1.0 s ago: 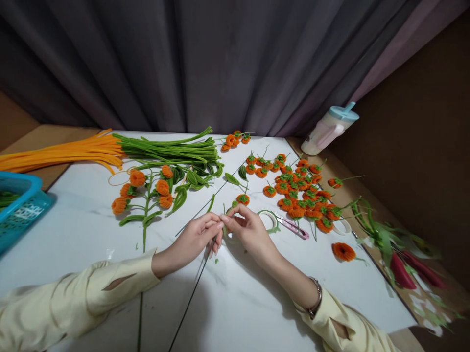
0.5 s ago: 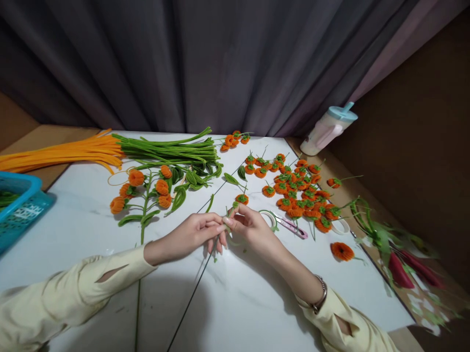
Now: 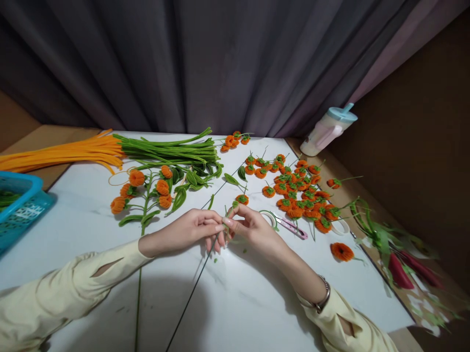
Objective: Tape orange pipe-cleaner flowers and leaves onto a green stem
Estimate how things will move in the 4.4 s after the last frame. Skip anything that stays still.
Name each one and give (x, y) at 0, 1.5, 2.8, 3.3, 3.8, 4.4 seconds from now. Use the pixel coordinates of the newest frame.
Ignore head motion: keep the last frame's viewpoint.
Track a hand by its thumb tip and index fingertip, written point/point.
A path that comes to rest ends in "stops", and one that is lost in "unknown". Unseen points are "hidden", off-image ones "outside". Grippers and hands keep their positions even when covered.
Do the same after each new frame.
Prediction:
long green wire stem with a green bud: (200, 276) (192, 275) (180, 278) (178, 279) (173, 279) (170, 279)
roll of green floral tape: (267, 221) (267, 221) (273, 212) (292, 223) (290, 229) (310, 242)
left hand: (226, 227)/(227, 235) (235, 214)/(219, 217) (225, 216)/(206, 219) (221, 213)/(202, 216) (220, 210)/(196, 214) (217, 207)/(191, 209)
right hand: (222, 218)/(231, 222) (212, 222)/(219, 221) (280, 207)/(278, 205) (294, 225)/(281, 208) (303, 238)/(297, 235) (308, 235)/(298, 228)

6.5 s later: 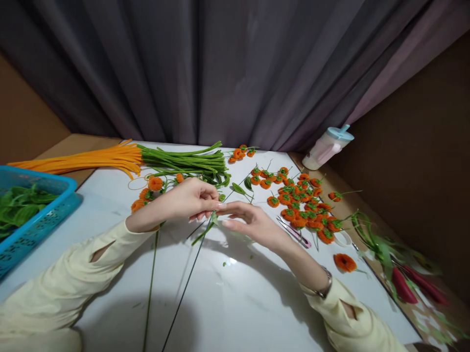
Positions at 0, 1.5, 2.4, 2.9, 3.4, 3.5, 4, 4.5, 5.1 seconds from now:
long green wire stem with a green bud: (192, 269) (192, 270) (194, 271) (192, 272) (192, 272) (193, 272) (195, 271) (195, 273) (239, 271)
left hand: (231, 210)/(210, 212) (221, 210)/(213, 217) (225, 215)/(212, 220) (223, 213)/(213, 219) (224, 220)/(209, 220) (222, 219)/(207, 221) (222, 220)/(207, 225) (229, 221)/(216, 224) (270, 211)/(258, 203)
right hand: (223, 222)/(218, 213) (204, 229)/(212, 232) (208, 229)/(216, 233) (208, 227)/(216, 234) (208, 226)/(213, 236) (207, 227)/(211, 235) (208, 230)/(213, 237) (213, 232)/(205, 234) (255, 222)/(240, 222)

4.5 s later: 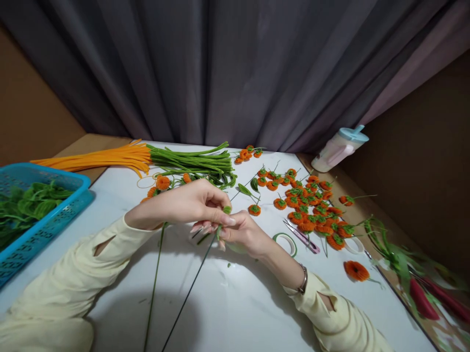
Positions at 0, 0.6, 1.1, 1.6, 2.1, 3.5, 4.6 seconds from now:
long green wire stem with a green bud: (198, 273) (242, 274) (233, 269) (233, 266) (224, 261) (237, 259) (221, 261)
left hand: (234, 222)/(221, 225) (275, 214)/(263, 206) (251, 231)/(228, 235) (255, 221)/(242, 242) (259, 189)/(240, 196) (274, 187)/(255, 199) (256, 187)/(236, 200)
right hand: (217, 233)/(209, 235) (259, 225)/(245, 225) (254, 208)/(254, 213) (249, 202)/(248, 207) (246, 202)/(246, 211) (254, 205)/(251, 209) (239, 205)/(242, 219)

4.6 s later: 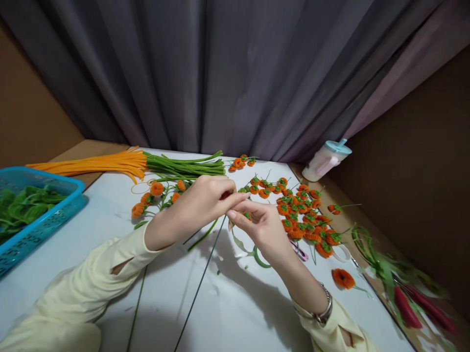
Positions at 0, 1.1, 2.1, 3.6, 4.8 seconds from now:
long green wire stem with a green bud: (207, 265) (209, 266) (208, 267) (226, 268) (248, 262)
roll of green floral tape: (264, 255) (264, 255) (264, 255) hidden (252, 249)
left hand: (243, 194)/(224, 207) (239, 200)/(228, 206) (234, 202)/(228, 209) (263, 213)/(230, 216) (256, 251)/(253, 247)
right hand: (226, 211)/(229, 224) (224, 213)/(223, 212) (218, 218)/(225, 224) (237, 234)/(241, 244) (283, 192)/(283, 200)

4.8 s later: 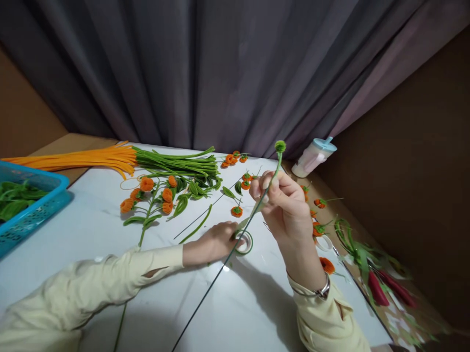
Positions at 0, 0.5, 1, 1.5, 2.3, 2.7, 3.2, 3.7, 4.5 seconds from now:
long green wire stem with a green bud: (234, 248) (232, 252) (231, 254) (224, 235) (223, 237) (227, 237) (227, 238) (226, 239) (230, 238)
roll of green floral tape: (242, 242) (251, 265) stops
left hand: (245, 243)/(244, 240) (257, 254)/(264, 252) (218, 326)/(208, 326) (238, 169)/(236, 170) (239, 170)/(233, 164) (235, 172)/(236, 168) (232, 169)/(229, 175) (231, 172)/(226, 178) (228, 174)/(223, 179)
right hand: (267, 183)/(268, 191) (269, 176)/(268, 185) (246, 181)/(247, 187) (228, 181)/(230, 190) (231, 181)/(231, 188) (231, 183)/(227, 188) stops

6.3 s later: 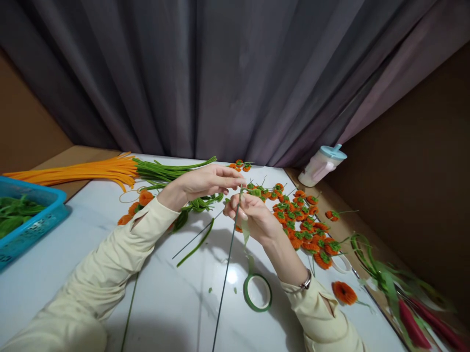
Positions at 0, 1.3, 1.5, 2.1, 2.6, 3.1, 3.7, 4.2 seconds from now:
left hand: (247, 187)/(246, 187) (241, 190)/(233, 197) (240, 191)/(232, 198) (247, 190)/(236, 200) (251, 186)/(235, 195) (252, 184)/(238, 193) (251, 184)/(241, 187) (245, 184)/(243, 189)
right hand: (239, 202)/(235, 207) (233, 201)/(241, 218) (233, 203)/(239, 220) (237, 205)/(239, 218) (236, 204)/(243, 221) (238, 202)/(237, 215) (235, 200)/(236, 214) (234, 201)/(227, 213)

